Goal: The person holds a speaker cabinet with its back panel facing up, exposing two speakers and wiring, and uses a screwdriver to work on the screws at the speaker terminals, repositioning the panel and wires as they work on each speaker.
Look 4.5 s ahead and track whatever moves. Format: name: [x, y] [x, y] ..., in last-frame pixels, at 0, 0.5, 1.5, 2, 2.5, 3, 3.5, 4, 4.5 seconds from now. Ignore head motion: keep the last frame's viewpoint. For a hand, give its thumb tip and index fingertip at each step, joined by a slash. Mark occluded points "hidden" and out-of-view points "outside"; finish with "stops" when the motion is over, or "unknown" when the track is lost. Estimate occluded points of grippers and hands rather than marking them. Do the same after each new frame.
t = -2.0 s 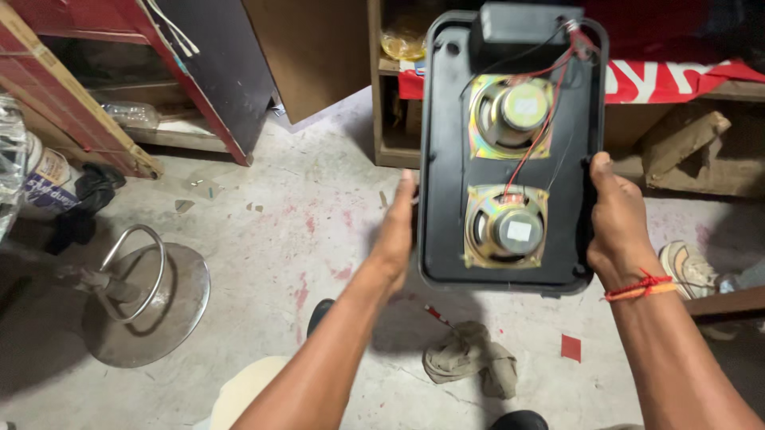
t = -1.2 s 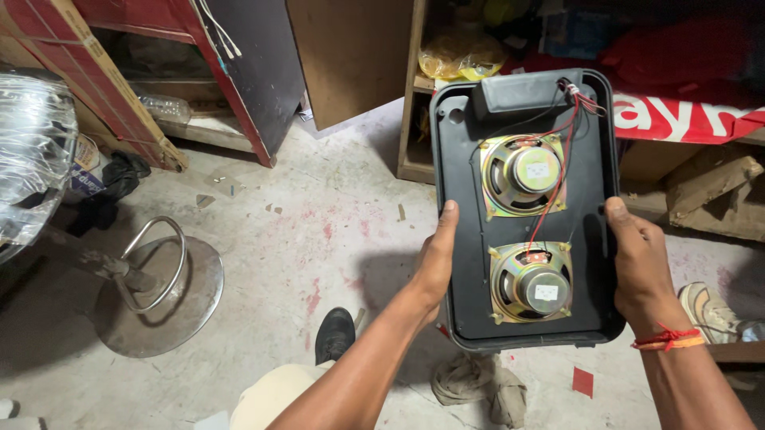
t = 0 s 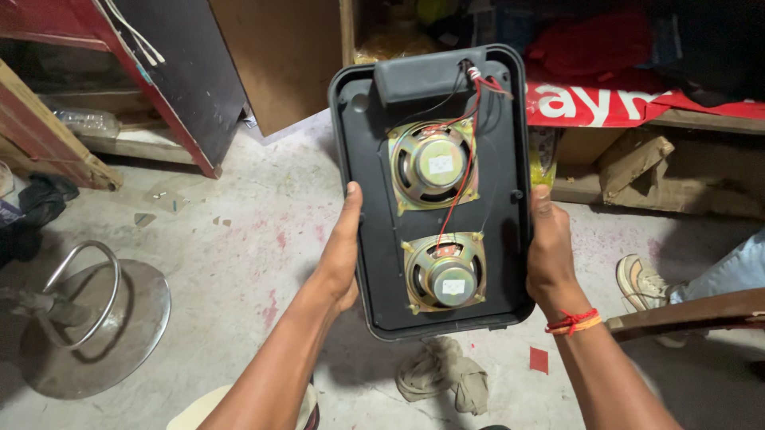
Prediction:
black speaker panel with two speakers: [435, 191] [429, 199] [429, 194] [428, 202] [435, 206] [443, 206] stops
thin dark screwdriver: hidden hidden [531, 221] [523, 220] [529, 203] [533, 205] [532, 207] [534, 213] [535, 213]
left hand: [354, 188]/[401, 199] [355, 193]/[393, 204] [356, 192]/[391, 207] [354, 195]/[388, 205] [370, 196]/[397, 216] [377, 196]/[402, 221] stops
right hand: [542, 187]/[506, 212] [518, 200]/[498, 212] [483, 239]/[488, 203] [476, 243]/[488, 197] [473, 244]/[495, 196] [477, 248]/[505, 206] [478, 246]/[505, 202] [474, 249]/[509, 214] [474, 249]/[507, 215]

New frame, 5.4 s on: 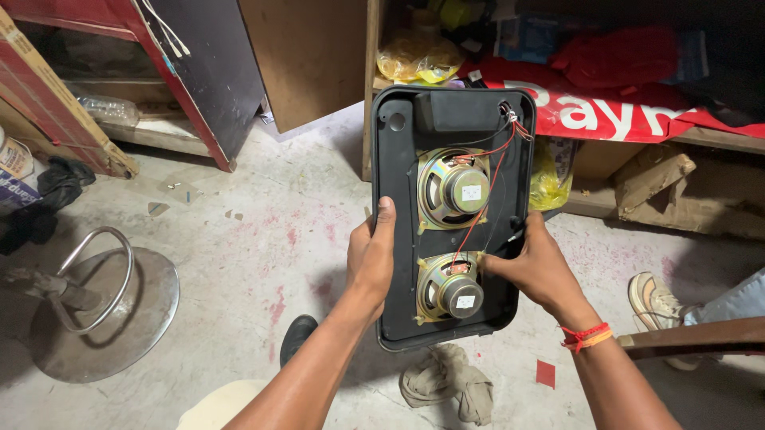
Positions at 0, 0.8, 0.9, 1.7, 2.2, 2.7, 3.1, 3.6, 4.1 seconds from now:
black speaker panel with two speakers: [451, 215] [401, 180] [398, 180] [399, 173] [400, 177] [404, 177] stops
thin dark screwdriver: hidden [527, 228] [534, 213] stops
left hand: [385, 200]/[409, 224] [328, 187]/[373, 187] [322, 191]/[370, 186] [327, 189]/[372, 183] [328, 190]/[375, 185] [333, 189]/[377, 186] stops
right hand: [480, 259]/[506, 209] [494, 249]/[507, 199] [487, 260]/[504, 203] stops

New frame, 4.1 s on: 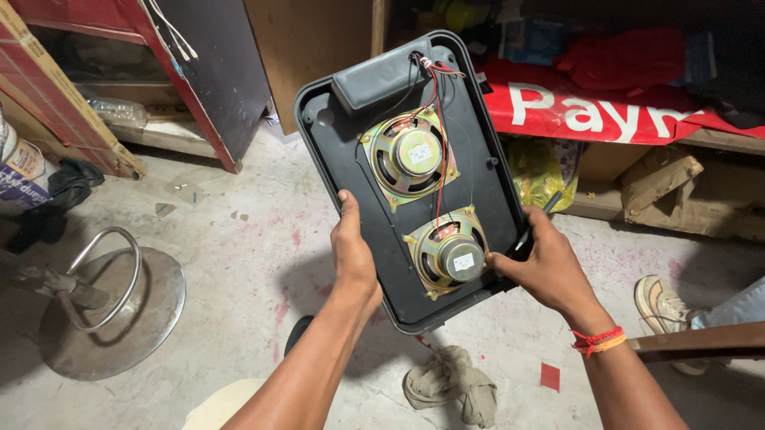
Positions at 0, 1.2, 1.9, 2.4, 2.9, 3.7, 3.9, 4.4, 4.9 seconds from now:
right hand: [492, 258]/[514, 215] [495, 251]/[511, 219] [486, 254]/[495, 236] [488, 251]/[493, 231] [489, 246]/[495, 230] [494, 240]/[500, 219] [501, 238]/[509, 224] [492, 244]/[500, 226] [497, 237]/[501, 225]

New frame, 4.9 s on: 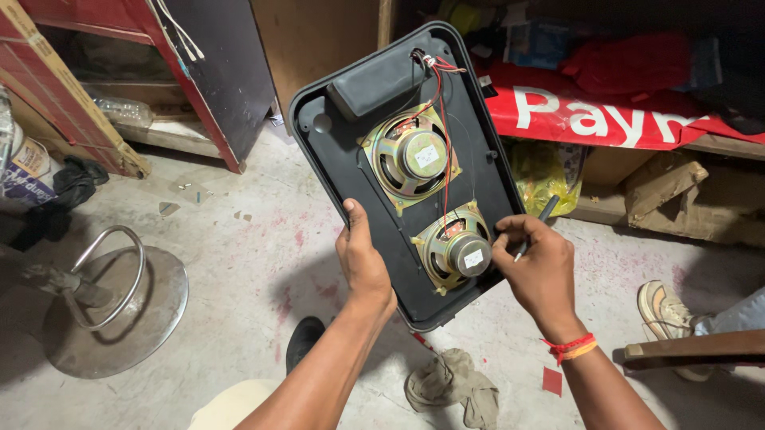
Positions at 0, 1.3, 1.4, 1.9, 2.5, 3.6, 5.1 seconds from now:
thin dark screwdriver: [537, 225] [519, 243] [519, 242] [514, 240] [520, 235] [593, 221] [642, 212]
left hand: [347, 200]/[384, 197] [349, 200]/[382, 214] [349, 204]/[380, 212] [348, 203]/[382, 209] [342, 198]/[378, 192] [351, 201]/[385, 216] [331, 199]/[370, 189]
right hand: [498, 239]/[502, 227] [482, 252]/[492, 246] [481, 250]/[490, 248] [486, 248]/[489, 250] [493, 245]/[498, 247] [550, 215]/[558, 219] [571, 198]/[581, 179]

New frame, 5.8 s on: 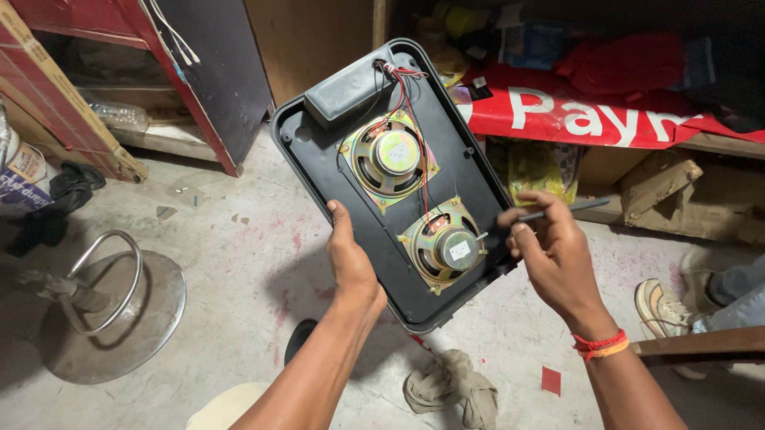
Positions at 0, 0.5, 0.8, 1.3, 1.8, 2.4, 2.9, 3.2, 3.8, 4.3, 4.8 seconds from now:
black speaker panel with two speakers: [399, 185] [403, 187] [404, 187] [404, 187] [394, 189] [402, 191] [399, 192] [396, 189] [401, 191] [412, 191] [434, 192]
thin dark screwdriver: [559, 210] [532, 222] [529, 223] [527, 224] [519, 229] [525, 225] [528, 227] [524, 229] [579, 214] [622, 221] [625, 219]
left hand: [332, 202]/[371, 192] [338, 202]/[376, 193] [339, 201]/[376, 194] [337, 202]/[374, 194] [328, 205]/[367, 196] [337, 203]/[372, 197] [337, 203]/[366, 196] [331, 202]/[362, 196] [336, 204]/[376, 195] [344, 202]/[380, 195] [362, 200]/[404, 199]
right hand: [517, 226]/[518, 199] [510, 237]/[503, 225] [505, 239]/[500, 230] [500, 241]/[496, 232] [485, 241]/[484, 236] [489, 245]/[487, 239] [475, 249]/[484, 240] [474, 257]/[483, 251] [521, 225]/[538, 219] [555, 220]/[568, 223] [560, 205]/[580, 207]

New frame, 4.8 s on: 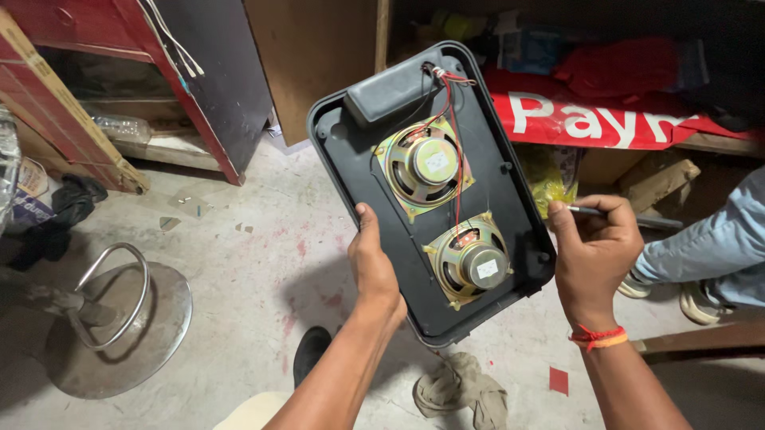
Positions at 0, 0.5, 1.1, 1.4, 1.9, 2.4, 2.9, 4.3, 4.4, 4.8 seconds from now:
black speaker panel with two speakers: [432, 195] [440, 201] [436, 206] [437, 207] [437, 207] [442, 206] [435, 198] [418, 204] [418, 206] [425, 213]
thin dark screwdriver: [622, 217] [611, 211] [609, 220] [611, 222] [603, 220] [609, 235] [613, 247] [551, 246] [560, 242] [574, 236]
left hand: [360, 205]/[401, 203] [373, 208]/[407, 213] [370, 209]/[407, 216] [371, 210]/[407, 218] [370, 208]/[406, 218] [375, 207]/[409, 208] [367, 202]/[405, 200] [345, 208]/[388, 209] [348, 208]/[391, 210] [356, 211]/[395, 213]
right hand: [556, 204]/[577, 206] [560, 206]/[572, 191] [557, 206]/[554, 202] [551, 210]/[551, 206] [544, 213]/[556, 200] [645, 240]/[615, 237] [655, 265]/[612, 228] [505, 269]/[514, 258] [511, 264]/[522, 253] [519, 254]/[532, 244]

